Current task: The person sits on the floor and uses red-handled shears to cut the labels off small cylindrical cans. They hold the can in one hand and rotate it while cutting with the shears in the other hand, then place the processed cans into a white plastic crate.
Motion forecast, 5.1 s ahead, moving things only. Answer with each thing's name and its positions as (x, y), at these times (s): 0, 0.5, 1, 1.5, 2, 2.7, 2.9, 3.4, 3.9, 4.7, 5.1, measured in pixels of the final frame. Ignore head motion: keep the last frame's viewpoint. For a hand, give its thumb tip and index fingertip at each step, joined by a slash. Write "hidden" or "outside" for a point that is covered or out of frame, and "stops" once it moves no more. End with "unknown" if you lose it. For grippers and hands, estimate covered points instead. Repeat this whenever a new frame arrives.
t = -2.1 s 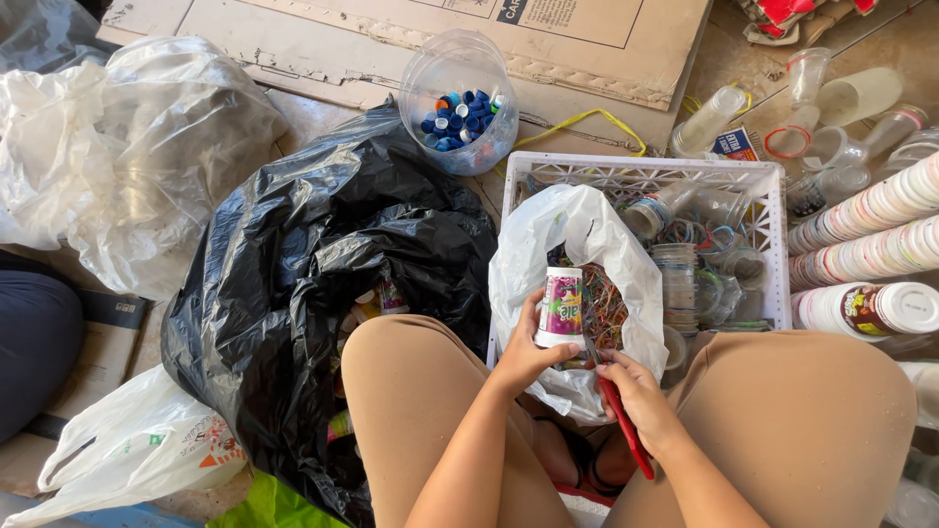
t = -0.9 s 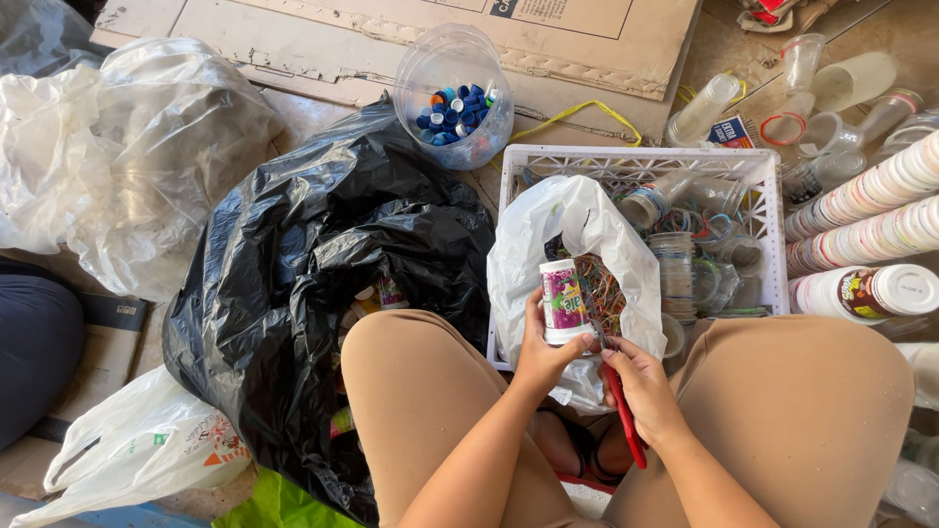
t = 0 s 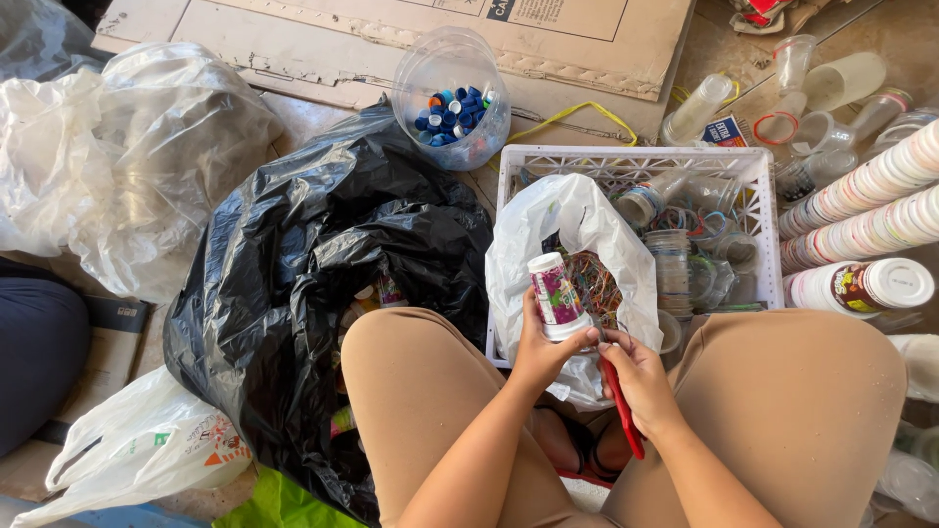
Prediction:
left hand: (592, 336)/(551, 281) (584, 334)/(556, 287) (581, 335)/(551, 285) (582, 338)/(550, 288) (584, 337)/(545, 287) (593, 341)/(544, 288) (597, 341)/(540, 284) (598, 336)/(536, 287) (593, 343)/(549, 292) (597, 336)/(565, 297) (599, 337)/(569, 299)
right hand: (607, 349)/(595, 341) (620, 342)/(610, 335) (616, 349)/(603, 346) (616, 349)/(603, 342) (616, 349)/(599, 345) (617, 340)/(601, 356) (617, 339)/(602, 357) (615, 339)/(599, 355) (623, 336)/(607, 347) stops

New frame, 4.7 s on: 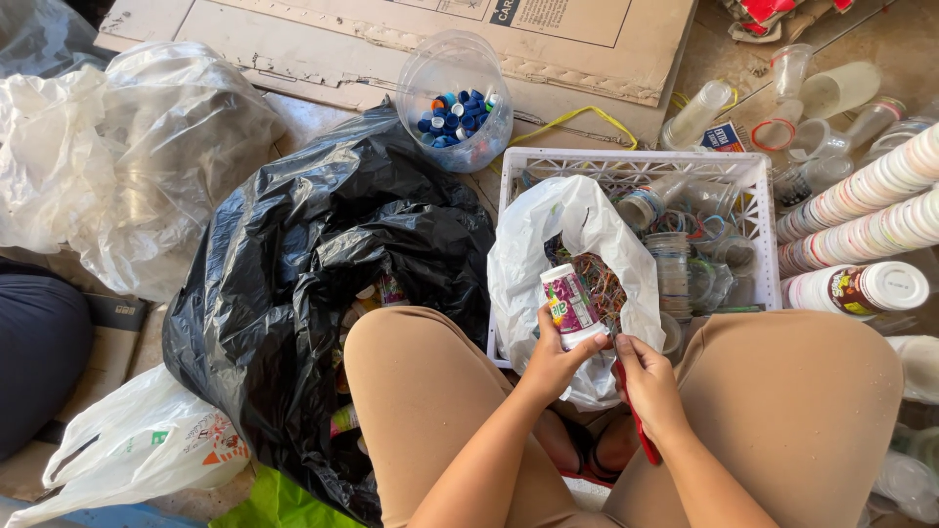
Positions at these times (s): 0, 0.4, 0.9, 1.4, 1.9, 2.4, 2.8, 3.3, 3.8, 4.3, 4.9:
left hand: (600, 339)/(568, 300) (601, 340)/(572, 302) (619, 331)/(568, 300) (613, 335)/(563, 303) (596, 330)/(567, 303) (616, 325)/(563, 294) (611, 323)/(556, 294) (613, 322)/(557, 302) (590, 334)/(565, 303) (602, 331)/(578, 304) (604, 330)/(572, 303)

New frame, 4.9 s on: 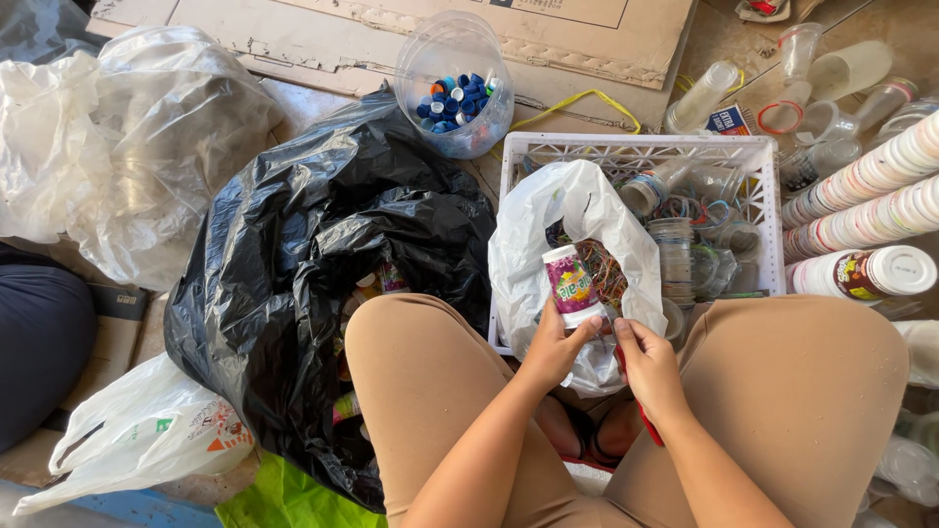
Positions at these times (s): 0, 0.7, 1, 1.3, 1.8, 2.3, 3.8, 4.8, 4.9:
left hand: (606, 315)/(573, 288) (596, 322)/(582, 292) (603, 326)/(587, 291) (603, 321)/(590, 295) (605, 327)/(589, 301) (609, 337)/(581, 278) (599, 319)/(590, 305) (599, 313)/(582, 302) (600, 314)/(582, 299)
right hand: (621, 322)/(604, 333) (624, 318)/(606, 338) (628, 318)/(609, 333) (629, 321)/(609, 335) (627, 320)/(607, 334) (638, 311)/(623, 313) (631, 317)/(612, 325) (609, 327)/(598, 339) (611, 327)/(600, 340)

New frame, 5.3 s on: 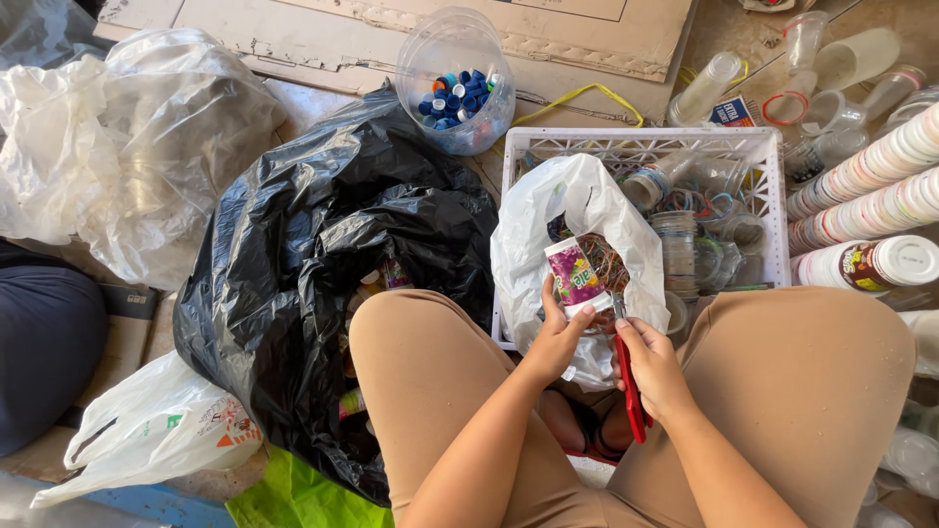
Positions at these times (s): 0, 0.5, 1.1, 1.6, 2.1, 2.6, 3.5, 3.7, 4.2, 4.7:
white plastic cup with purple label: (577, 277) (579, 277) (577, 278) (600, 280) (591, 293) (611, 301) (625, 301) (625, 303) (622, 293) (706, 283)
red-handled cutter: (628, 373) (629, 369) (624, 369) (647, 360) (647, 360) (652, 367) (659, 374) (661, 370) (657, 350) (744, 346)
left hand: (595, 303)/(555, 271) (597, 303)/(558, 276) (606, 301)/(558, 278) (619, 314)/(559, 255) (553, 271)/(600, 302) (572, 289)/(583, 299) (438, 243)/(446, 240) (482, 288)/(487, 298) (489, 323)/(488, 324) (582, 285)/(581, 290)
right hand: (621, 320)/(608, 330) (617, 320)/(607, 331) (619, 316)/(607, 326) (657, 303)/(646, 307) (641, 307)/(640, 305) (637, 312)/(643, 313) (664, 322)/(667, 319) (663, 326)/(667, 321) (658, 310)/(659, 306) (742, 314)/(753, 312)

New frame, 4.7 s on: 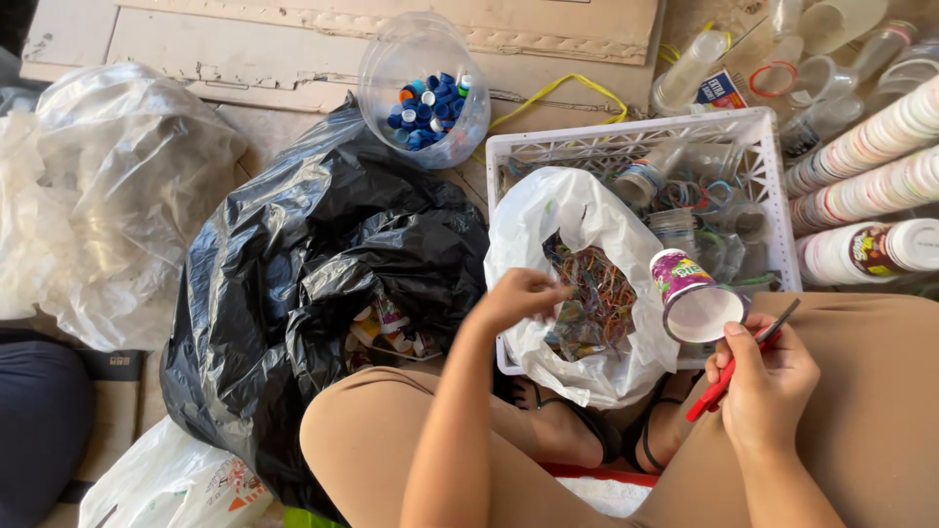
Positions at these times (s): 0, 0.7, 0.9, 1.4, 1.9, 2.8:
white plastic cup with purple label: (693, 296) (704, 304) (667, 305) (614, 325) (601, 319) (599, 314)
red-handled cutter: (738, 365) (743, 390) (719, 386) (681, 390) (681, 388) (661, 393)
left hand: (561, 299)/(561, 304) (665, 271)/(657, 246) (585, 283)/(635, 289) (580, 300)/(622, 299) (591, 310)/(605, 300) (586, 307)/(614, 301)
right hand: (734, 330)/(745, 326) (751, 338)/(757, 330) (724, 333)/(726, 325) (659, 348)/(658, 346) (649, 361)/(647, 347) (669, 342)/(646, 334)

